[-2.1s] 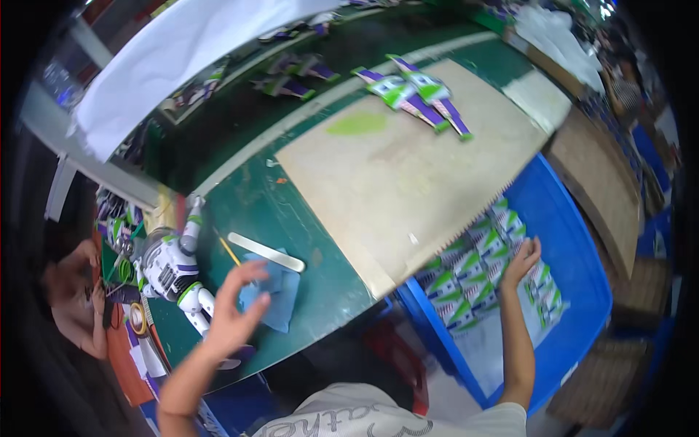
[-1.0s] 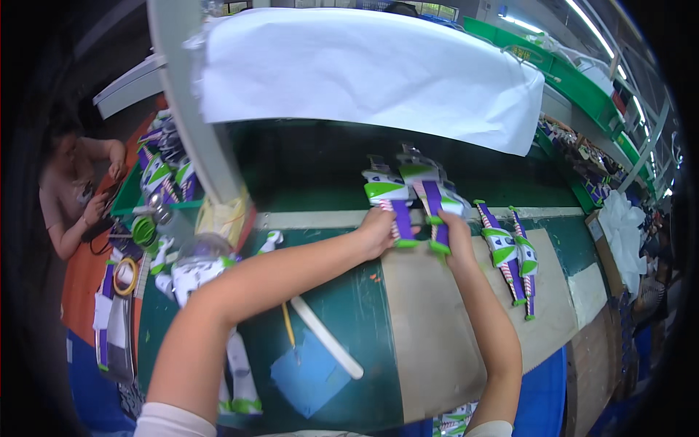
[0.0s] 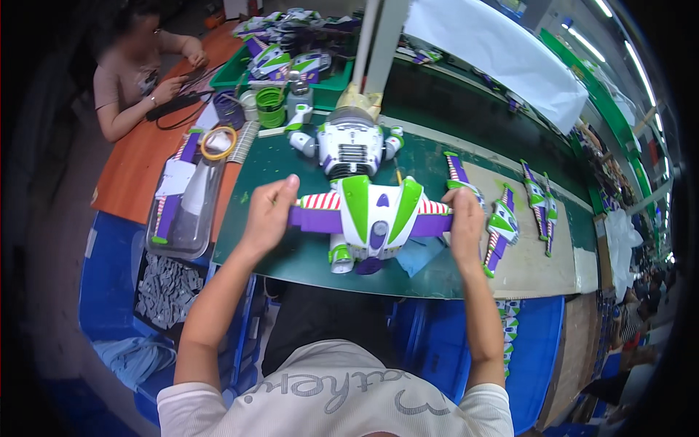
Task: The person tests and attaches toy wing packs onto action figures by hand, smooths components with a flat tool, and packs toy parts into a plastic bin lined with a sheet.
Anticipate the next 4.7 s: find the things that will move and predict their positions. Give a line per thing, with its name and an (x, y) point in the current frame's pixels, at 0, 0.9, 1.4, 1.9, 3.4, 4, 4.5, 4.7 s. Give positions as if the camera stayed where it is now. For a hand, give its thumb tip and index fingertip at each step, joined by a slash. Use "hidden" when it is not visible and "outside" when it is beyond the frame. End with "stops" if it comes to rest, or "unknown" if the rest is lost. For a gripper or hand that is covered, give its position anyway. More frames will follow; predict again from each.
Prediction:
purple, green and white toy wing pack: (379, 215) (319, 199) (330, 156) (336, 142) (360, 135) (509, 335) hidden hidden
left hand: (292, 176)/(289, 208) (258, 178)/(300, 178) (298, 175)/(316, 162) (323, 139)/(323, 137) (337, 144)/(320, 127) (459, 291)/(473, 274) (452, 293)/(467, 277) (449, 290)/(458, 278)
right hand: (460, 192)/(447, 196) (318, 238)/(332, 195) (338, 158)/(353, 122) (349, 120)/(349, 102) (389, 136)/(395, 126) (487, 337)/(509, 341) (471, 382)/(470, 392) (487, 373)/(493, 384)

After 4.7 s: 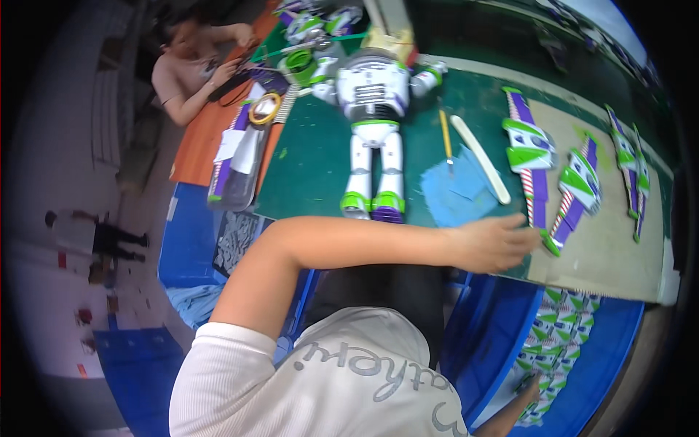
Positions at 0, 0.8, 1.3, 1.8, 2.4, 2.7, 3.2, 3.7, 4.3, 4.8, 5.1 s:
purple, green and white toy wing pack: (530, 146) (533, 149) (500, 190) (404, 176) (398, 100) (369, 128) (378, 96) (392, 85) (388, 86) (393, 80) (396, 82)
left hand: (503, 263)/(517, 248) (523, 210)/(522, 189) (417, 225)/(428, 215) (294, 129)/(293, 163) (291, 151)/(331, 132) (310, 128)/(335, 116) (330, 97)/(347, 94) (370, 96)/(364, 87) (283, 62)/(309, 57) (363, 84)/(362, 63) (360, 82)/(340, 63)
right hand: (548, 375)/(551, 390) (506, 227)/(526, 198) (595, 159)/(609, 153) (483, 122)/(510, 81) (374, 117)/(390, 99) (353, 130)/(371, 85) (359, 70)/(359, 51) (366, 58)/(371, 45) (362, 57)/(370, 45) (454, 52)/(457, 58) (416, 61)/(426, 46)

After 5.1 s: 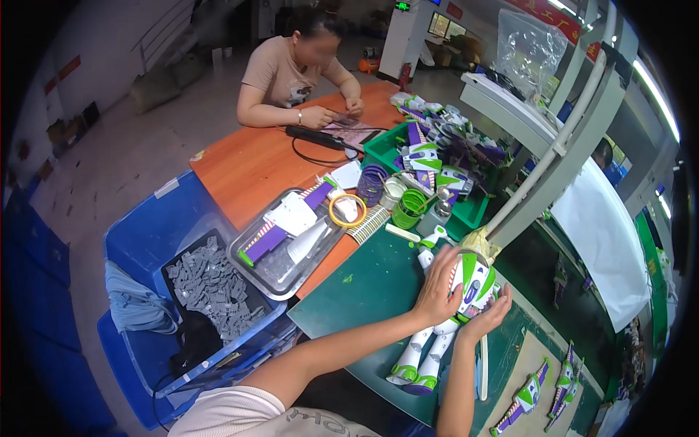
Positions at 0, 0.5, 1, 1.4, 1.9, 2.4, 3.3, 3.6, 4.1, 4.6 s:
purple, green and white toy wing pack: (470, 286) (488, 409) outside outside hidden hidden hidden hidden hidden hidden
purple, green and white toy wing pack: (528, 394) (528, 394) (528, 394) (528, 394) (528, 394) (528, 394) (479, 375) (446, 387) (392, 388) (384, 386)
left hand: (461, 284)/(462, 260) (462, 430)/(481, 410) (456, 425)/(476, 411) (440, 415)/(460, 401) (447, 421)/(462, 404) (457, 428)/(473, 410) (450, 421)/(455, 416) (414, 418)/(420, 421) (345, 401)/(352, 396) (327, 378)/(320, 380)
right hand: (504, 298)/(512, 284) (479, 431)/(518, 393) outside outside outside (508, 417)/(526, 413) (422, 434)/(478, 410) (495, 408)/(541, 400) (496, 381)/(492, 385) (477, 386)/(462, 386)

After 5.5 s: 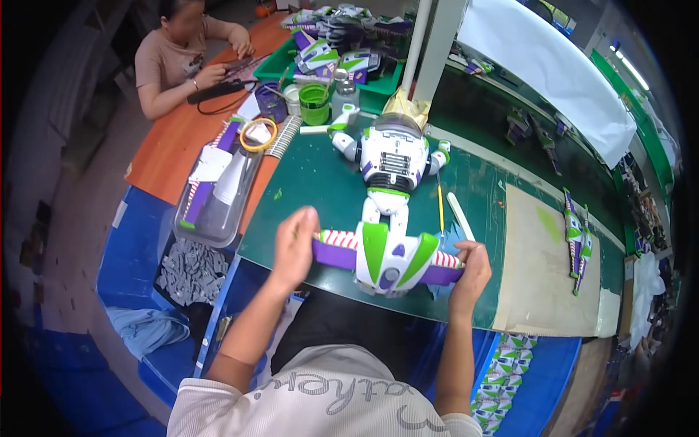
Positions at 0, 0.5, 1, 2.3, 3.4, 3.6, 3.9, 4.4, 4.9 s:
purple, green and white toy wing pack: (391, 259) (364, 259) (357, 249) (418, 161) (408, 158) (422, 163) (419, 161) (415, 161) (440, 264)
left hand: (311, 211)/(311, 235) (305, 214)/(338, 208) (307, 222)/(340, 209) (384, 160)/(379, 148) (398, 152)/(404, 139) (403, 158)/(412, 147) (400, 157)/(409, 147) (398, 164)/(374, 139) (417, 293)/(417, 249)
right hand: (478, 249)/(458, 249) (382, 290)/(400, 256) (371, 276)/(399, 241) (403, 128)/(411, 115) (433, 123)/(434, 115) (475, 137)/(476, 134) (474, 144)/(463, 142) (438, 163)/(444, 150) (396, 288)/(470, 231)

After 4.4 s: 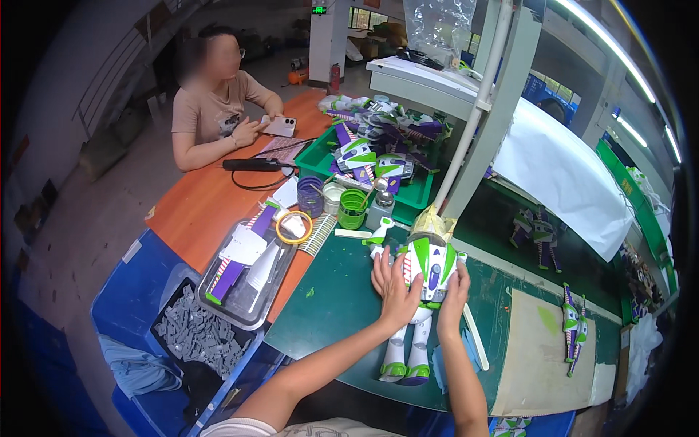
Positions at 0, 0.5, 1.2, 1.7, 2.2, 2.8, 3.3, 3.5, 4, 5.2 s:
purple, green and white toy wing pack: (430, 269) (449, 361) (452, 374) (459, 392) (500, 417) outside outside outside hidden hidden
toy wing pack with a small sticker: (394, 167) (394, 167) (394, 167) (394, 167) (394, 167) (394, 167) (394, 167) (394, 167) (394, 167) (406, 159)
left hand: (421, 280)/(403, 256) (429, 391)/(434, 359) (430, 399)/(442, 376) (429, 413)/(442, 392) (400, 394)/(404, 370) (350, 328)/(350, 310) (340, 318)/(341, 301) (343, 321)/(344, 304) (367, 350)/(367, 334) (335, 330)/(345, 328)
right hand: (456, 279)/(461, 265) (415, 390)/(479, 341) (410, 402)/(487, 352) (425, 420)/(502, 370) (469, 435)/(549, 401) outside outside outside outside (411, 179)/(405, 177)

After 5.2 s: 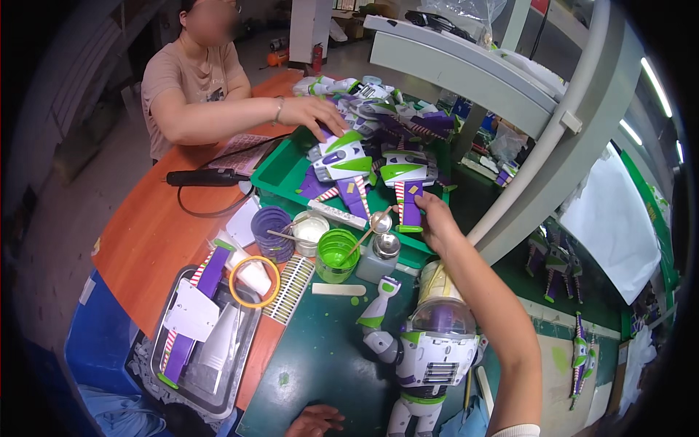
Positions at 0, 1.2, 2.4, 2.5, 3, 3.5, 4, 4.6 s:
toy wing pack with a small sticker: (407, 168) (432, 166) (426, 175) stops
left hand: (318, 431)/(331, 426) (317, 430)/(330, 423) (317, 424)/(328, 418) (319, 426)/(330, 418) (332, 426)/(339, 420) (335, 424)/(339, 417) (320, 429)/(325, 426) (189, 355)/(162, 335)
right hand: (412, 196)/(404, 192) (425, 194)/(436, 182) (439, 273)/(450, 261) (458, 359)/(477, 354) (450, 422)/(461, 418) outside/(469, 432) outside outside

